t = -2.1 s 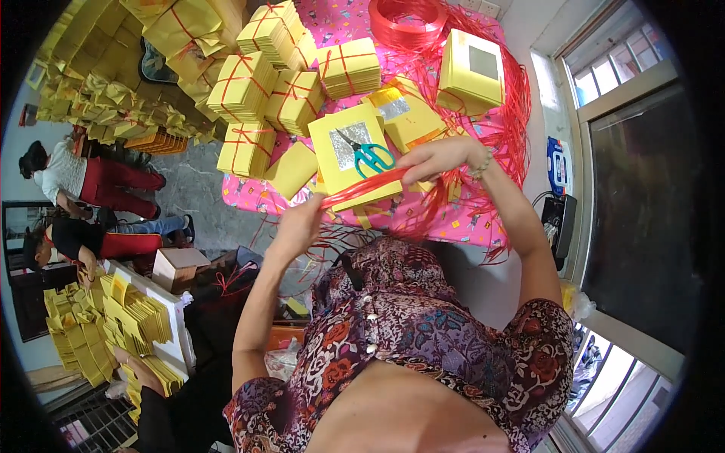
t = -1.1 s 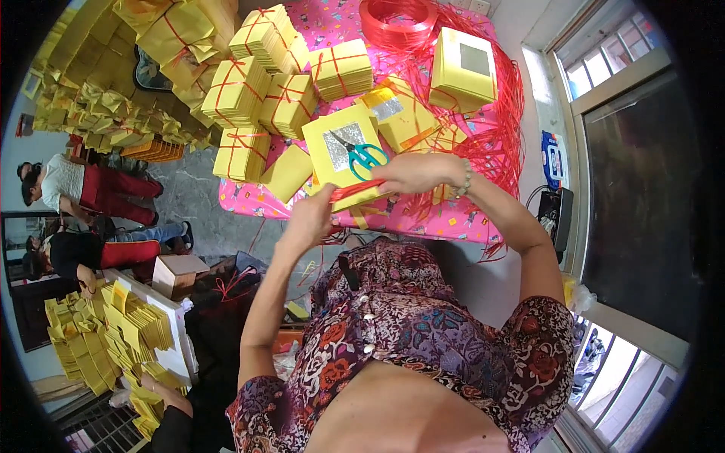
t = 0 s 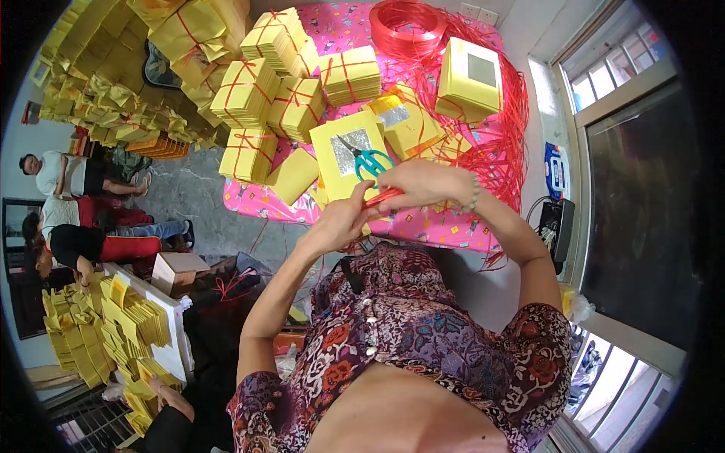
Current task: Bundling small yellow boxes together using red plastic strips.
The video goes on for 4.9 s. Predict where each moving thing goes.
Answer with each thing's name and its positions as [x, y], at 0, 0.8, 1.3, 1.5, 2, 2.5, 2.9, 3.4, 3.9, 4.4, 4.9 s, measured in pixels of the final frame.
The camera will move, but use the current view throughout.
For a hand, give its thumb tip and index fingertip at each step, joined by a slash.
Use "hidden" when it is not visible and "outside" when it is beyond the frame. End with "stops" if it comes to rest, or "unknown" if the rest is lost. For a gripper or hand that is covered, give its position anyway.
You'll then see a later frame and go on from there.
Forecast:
bunch of red plastic strips: [379, 198] [360, 161] [322, 214] [353, 197] [370, 203] [371, 184] [363, 181] [357, 192] [371, 206] [357, 189] [320, 164]
left hand: [373, 210]/[370, 185] [365, 178]/[367, 170] [205, 177]/[217, 186] [174, 221]/[181, 229] [303, 199]/[279, 172] [300, 215]/[303, 206] [272, 230]/[265, 211] [329, 214]/[331, 203] [360, 223]/[339, 170] [351, 205]/[356, 210] [321, 183]/[330, 188]
right hand: [391, 207]/[396, 192] [363, 162]/[354, 150] [363, 218]/[367, 233] [416, 194]/[427, 200] [388, 197]/[400, 201] [410, 188]/[415, 193] [413, 181]/[414, 178] [398, 188]/[401, 179] [397, 182]/[396, 177] [406, 191]/[406, 169] [394, 121]/[385, 128]

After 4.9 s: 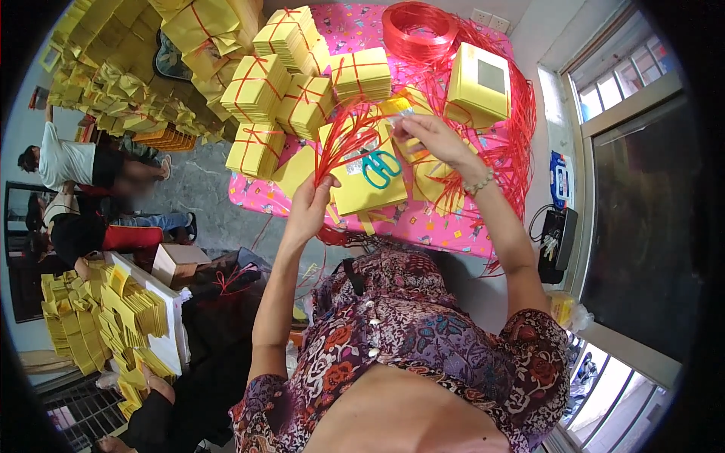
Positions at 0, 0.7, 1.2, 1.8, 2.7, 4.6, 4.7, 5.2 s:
bunch of red plastic strips: [327, 162] [344, 199] [344, 202] [329, 199] [324, 187] [340, 155] [341, 156] [275, 212]
left hand: [328, 180]/[337, 186] [321, 157]/[329, 160] [167, 208]/[172, 215] [341, 208]/[333, 177] [333, 199]/[321, 162] [345, 171]/[347, 161] [349, 172]/[354, 164] [184, 175]/[199, 178]
right hand: [403, 123]/[393, 129] [367, 125]/[337, 144] [411, 198]/[422, 208] [330, 203]/[352, 209] [323, 198]/[334, 191] [354, 125]/[342, 121] [344, 122]/[331, 118] [301, 221]/[302, 228]

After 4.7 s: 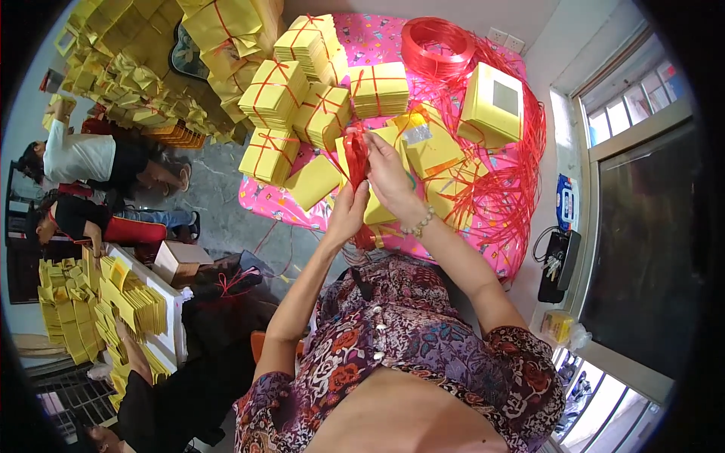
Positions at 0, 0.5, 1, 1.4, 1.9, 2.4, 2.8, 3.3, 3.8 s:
bunch of red plastic strips: [357, 170] [290, 222] [320, 223] [313, 213] [318, 199] [339, 200] [318, 208] [349, 213] [340, 191]
left hand: [363, 186]/[368, 179] [200, 179]/[215, 183] [168, 250]/[174, 251] [326, 222]/[317, 182] [233, 229]/[235, 218] [328, 215]/[333, 190] [248, 238]/[251, 228] [369, 219]/[355, 170] [339, 208]/[344, 206]
right hand: [363, 137]/[349, 132] [315, 233]/[314, 239] [370, 213]/[380, 219] [321, 219]/[334, 216] [388, 193]/[398, 198] [346, 210]/[349, 201] [416, 190]/[420, 184] [366, 203]/[368, 196] [403, 158]/[403, 157]

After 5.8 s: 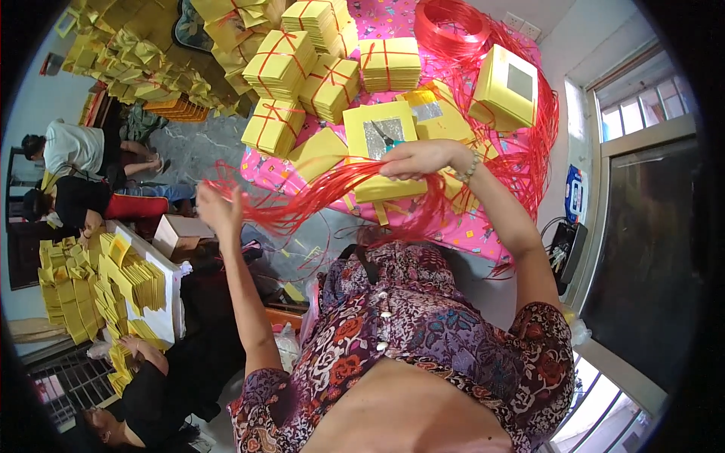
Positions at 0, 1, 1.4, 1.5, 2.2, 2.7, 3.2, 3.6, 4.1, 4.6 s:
bunch of red plastic strips: [351, 176] [331, 170] [362, 168] [367, 168] [369, 188] [336, 155] [351, 148] [318, 181] [327, 185] [341, 177]
left hand: [237, 190]/[215, 182] [227, 216]/[230, 203] [368, 184]/[359, 140] [360, 178]/[364, 151] [364, 204]/[350, 148] [338, 167]/[346, 169] [364, 166]/[370, 162] [247, 127]/[265, 136] [170, 208]/[182, 211] [341, 169]/[339, 168]
right hand: [380, 174]/[400, 181] [432, 161]/[432, 159] [376, 171]/[377, 160] [378, 174]/[381, 161] [403, 169]/[404, 162] [409, 147]/[410, 137] [358, 118]/[342, 116] [330, 168]/[309, 187] [389, 181]/[401, 181] [343, 190]/[346, 186]

